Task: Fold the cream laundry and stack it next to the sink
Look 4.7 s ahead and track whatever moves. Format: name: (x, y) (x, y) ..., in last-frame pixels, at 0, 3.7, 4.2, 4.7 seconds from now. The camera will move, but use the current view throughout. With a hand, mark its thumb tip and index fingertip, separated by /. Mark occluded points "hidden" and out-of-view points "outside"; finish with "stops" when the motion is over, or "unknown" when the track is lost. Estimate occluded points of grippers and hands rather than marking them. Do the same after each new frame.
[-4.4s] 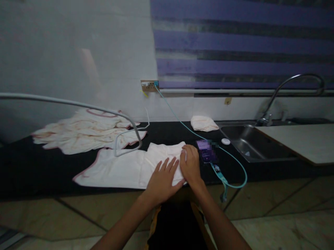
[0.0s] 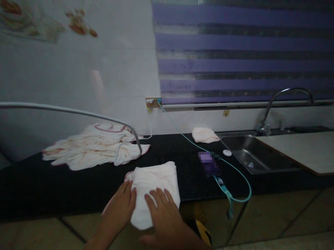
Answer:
cream cloth with pink trim: (151, 189) (166, 186) stops
left hand: (135, 193)/(137, 187) (158, 182)/(155, 171) (161, 180)/(157, 172) unknown
right hand: (137, 242)/(145, 195) (182, 170)/(181, 164) (182, 171)/(181, 164) (184, 168)/(183, 161)

